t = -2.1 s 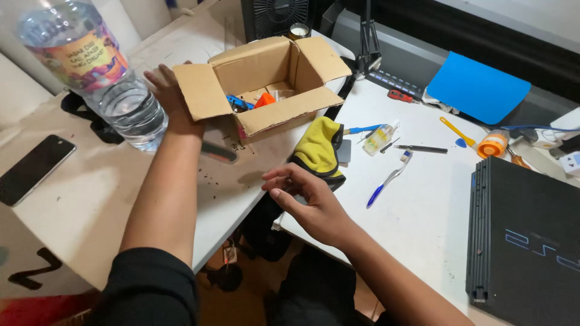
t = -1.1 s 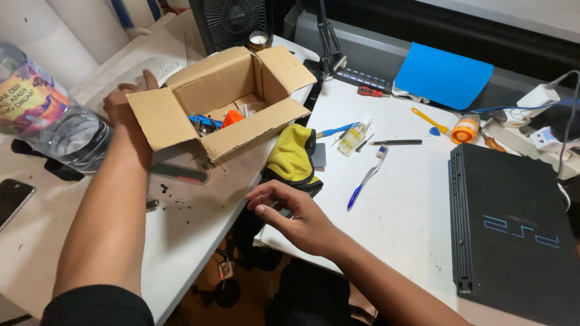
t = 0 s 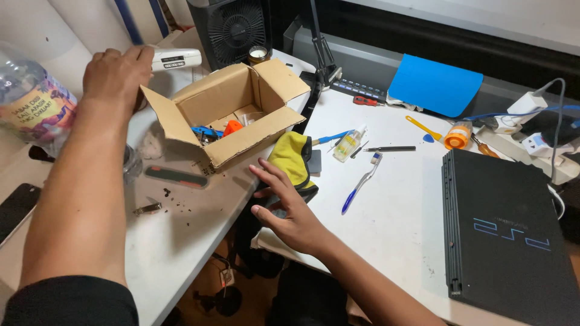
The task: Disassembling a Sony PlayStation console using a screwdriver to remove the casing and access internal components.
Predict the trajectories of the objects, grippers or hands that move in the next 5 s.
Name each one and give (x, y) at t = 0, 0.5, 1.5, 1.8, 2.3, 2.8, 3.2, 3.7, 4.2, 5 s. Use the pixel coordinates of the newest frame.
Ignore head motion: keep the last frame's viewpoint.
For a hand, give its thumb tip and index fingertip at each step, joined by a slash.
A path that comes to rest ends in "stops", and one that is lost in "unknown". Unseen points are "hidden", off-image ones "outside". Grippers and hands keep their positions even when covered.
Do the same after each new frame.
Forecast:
white PS one console: (161, 63) (173, 64) (373, 214) (385, 222) (406, 227) (401, 224) (408, 230) (400, 226) (399, 225) (407, 219)
black PS2 console: (507, 232) (507, 232) (507, 232) (507, 232) (527, 224) stops
left hand: (149, 73)/(145, 54) (156, 75)/(156, 50) (363, 231)/(362, 195) (359, 194)/(347, 172) (374, 209)/(372, 193) (366, 205)/(366, 194) (373, 211)/(381, 183) (377, 212)/(374, 207) (375, 216)/(376, 206) (367, 218)/(356, 185)
right hand: (253, 209)/(250, 169) (253, 217)/(248, 181) (425, 223)/(404, 210) (427, 231)/(418, 214) (446, 236)/(443, 217) (435, 260)/(453, 221) (446, 246)/(461, 214) (428, 239)/(440, 214) (425, 241)/(459, 215) (430, 248)/(475, 225)

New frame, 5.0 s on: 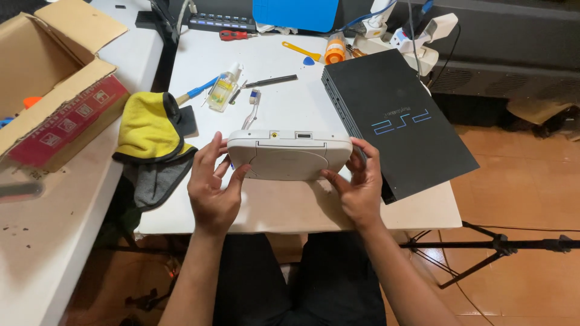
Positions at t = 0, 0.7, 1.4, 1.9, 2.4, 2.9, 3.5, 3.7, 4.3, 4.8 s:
black precision screwdriver: (272, 81) (272, 81) (272, 81) (272, 81) (276, 78) (277, 57) (281, 73) (280, 73) (269, 75) (287, 77)
left hand: (246, 166)/(217, 135) (245, 177)/(258, 158) (236, 191)/(273, 154) (241, 157)/(264, 142) (264, 84)/(256, 85) (267, 68)/(276, 57) (287, 88)/(291, 83) (285, 86)/(289, 82) (279, 85)/(279, 82) (298, 91)/(295, 84)
right hand: (320, 174)/(352, 138) (319, 182)/(318, 165) (298, 197)/(303, 163) (299, 194)/(306, 161) (299, 186)/(304, 155) (311, 187)/(309, 159) (306, 188)/(309, 154) (312, 180)/(317, 150) (297, 164)/(313, 132) (305, 155)/(312, 131)

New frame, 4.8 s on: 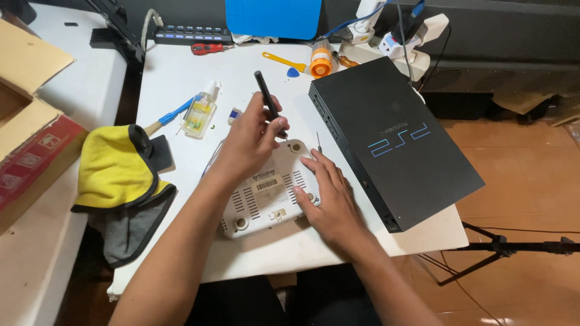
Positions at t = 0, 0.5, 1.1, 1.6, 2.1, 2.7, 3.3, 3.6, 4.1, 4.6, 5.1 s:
black precision screwdriver: (270, 103) (278, 108) (284, 115) (290, 113) (295, 117) (295, 120) (298, 122) (301, 120) (295, 121) (295, 125) (291, 122)
left hand: (284, 118)/(280, 110) (284, 125)/(286, 116) (289, 129)/(293, 120) (293, 135)/(294, 80) (295, 128)/(302, 86) (298, 131)/(305, 93) (303, 128)/(312, 97) (301, 124)/(312, 95) (301, 125)/(304, 99) (302, 125)/(307, 104) (295, 122)/(301, 97)

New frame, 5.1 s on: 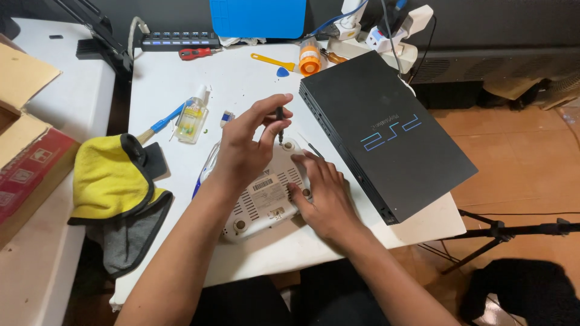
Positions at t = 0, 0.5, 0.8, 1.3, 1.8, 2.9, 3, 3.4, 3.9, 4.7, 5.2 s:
black precision screwdriver: (280, 120) (285, 116) (277, 116) (273, 113) (269, 109) (214, 92) (216, 94) (216, 95) (215, 97) (243, 116) (243, 116)
left hand: (285, 120)/(289, 94) (288, 126)/(294, 93) (288, 124)/(283, 92) (282, 124)/(277, 90) (276, 122)/(269, 82) (229, 87)/(211, 76) (232, 88)/(213, 77) (233, 91)/(211, 71) (228, 96)/(210, 71) (256, 123)/(245, 103) (253, 122)/(247, 100)
right hand: (290, 186)/(294, 158) (290, 186)/(294, 157) (296, 181)/(311, 169) (278, 141)/(287, 133) (280, 146)/(285, 143) (282, 142)/(285, 144) (282, 143)/(284, 144) (276, 134)/(281, 136) (274, 131)/(260, 120) (279, 163)/(263, 150) (280, 159)/(261, 150)

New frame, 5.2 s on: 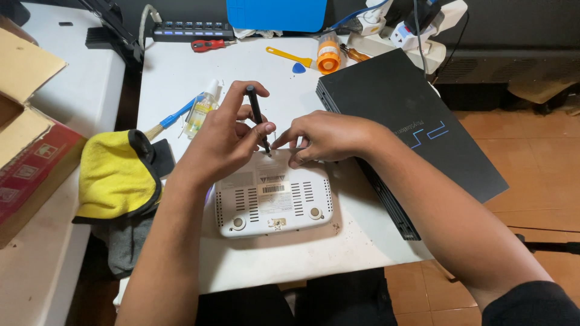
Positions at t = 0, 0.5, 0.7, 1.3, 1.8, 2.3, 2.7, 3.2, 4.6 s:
black precision screwdriver: (259, 119) (264, 121) (268, 122) (261, 129) (267, 134) (260, 133) (267, 133) (262, 137) (255, 130)
left hand: (270, 126)/(265, 102) (271, 131)/(275, 108) (276, 139)/(278, 87) (265, 142)/(263, 97) (271, 146)/(271, 104) (264, 143)/(258, 105) (273, 144)/(271, 110) (275, 145)/(267, 115) (262, 138)/(249, 99)
right hand: (295, 164)/(275, 152) (293, 168)/(275, 150) (294, 167)/(278, 150) (289, 165)/(284, 155) (291, 166)/(293, 163) (289, 169)/(289, 162) (288, 169)/(286, 162) (280, 160)/(280, 155) (272, 161)/(272, 156)

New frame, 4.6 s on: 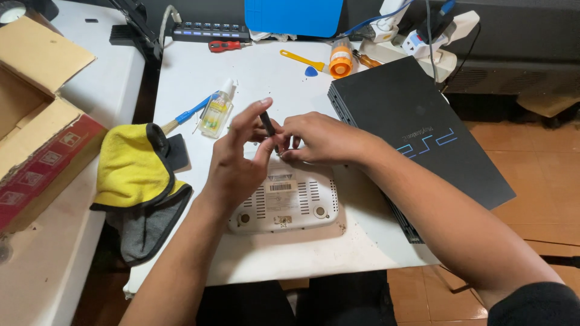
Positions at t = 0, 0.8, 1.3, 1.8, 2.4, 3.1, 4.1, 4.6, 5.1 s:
black precision screwdriver: (269, 128) (264, 125) (218, 106) (227, 112) (236, 115) (236, 114) (234, 115) (231, 115) (228, 113)
small casing screw: (279, 155) (278, 150) (286, 136) stops
left hand: (275, 136)/(266, 97) (276, 137)/(250, 94) (233, 107)/(187, 68) (237, 114)/(206, 72) (246, 119)/(219, 74) (246, 120)/(216, 74) (244, 118)/(219, 75) (240, 118)/(215, 75) (238, 116)/(209, 73)
right hand: (282, 159)/(283, 154) (282, 156)/(284, 151) (289, 137)/(288, 135) (297, 145)/(296, 145) (298, 139)/(294, 143) (290, 159)/(283, 149) (306, 178)/(278, 143) (300, 154)/(291, 135) (303, 165)/(291, 135)

